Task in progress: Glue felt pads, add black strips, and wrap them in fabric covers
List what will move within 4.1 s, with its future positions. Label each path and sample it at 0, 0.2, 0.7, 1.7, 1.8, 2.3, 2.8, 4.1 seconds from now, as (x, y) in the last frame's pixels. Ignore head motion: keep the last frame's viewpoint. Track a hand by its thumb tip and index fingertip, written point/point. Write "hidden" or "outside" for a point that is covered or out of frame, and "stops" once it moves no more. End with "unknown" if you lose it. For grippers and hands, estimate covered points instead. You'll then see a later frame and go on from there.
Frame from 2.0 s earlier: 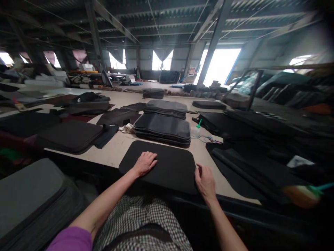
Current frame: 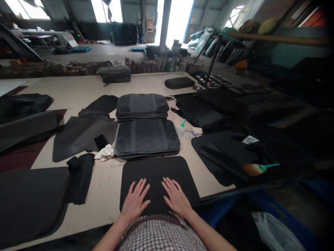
left hand: (149, 197)/(151, 184) (148, 199)/(150, 185) (145, 195)/(151, 184) (112, 111)/(111, 115) (112, 107)/(113, 113) (120, 99)/(123, 106) (121, 95)/(126, 101) unknown
right hand: (166, 195)/(162, 182) (166, 196)/(162, 182) (171, 187)/(166, 184) (170, 103)/(170, 106) (169, 102)/(169, 106) (162, 104)/(162, 106) (163, 104)/(162, 106) (163, 101)/(164, 108)

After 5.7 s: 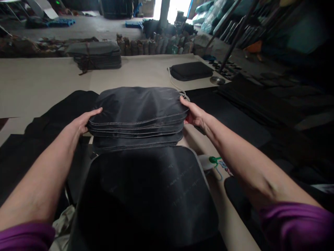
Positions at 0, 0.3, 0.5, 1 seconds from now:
right hand: (178, 100)/(177, 111) (177, 107)/(175, 107) (178, 103)/(175, 106) (171, 106)/(170, 107)

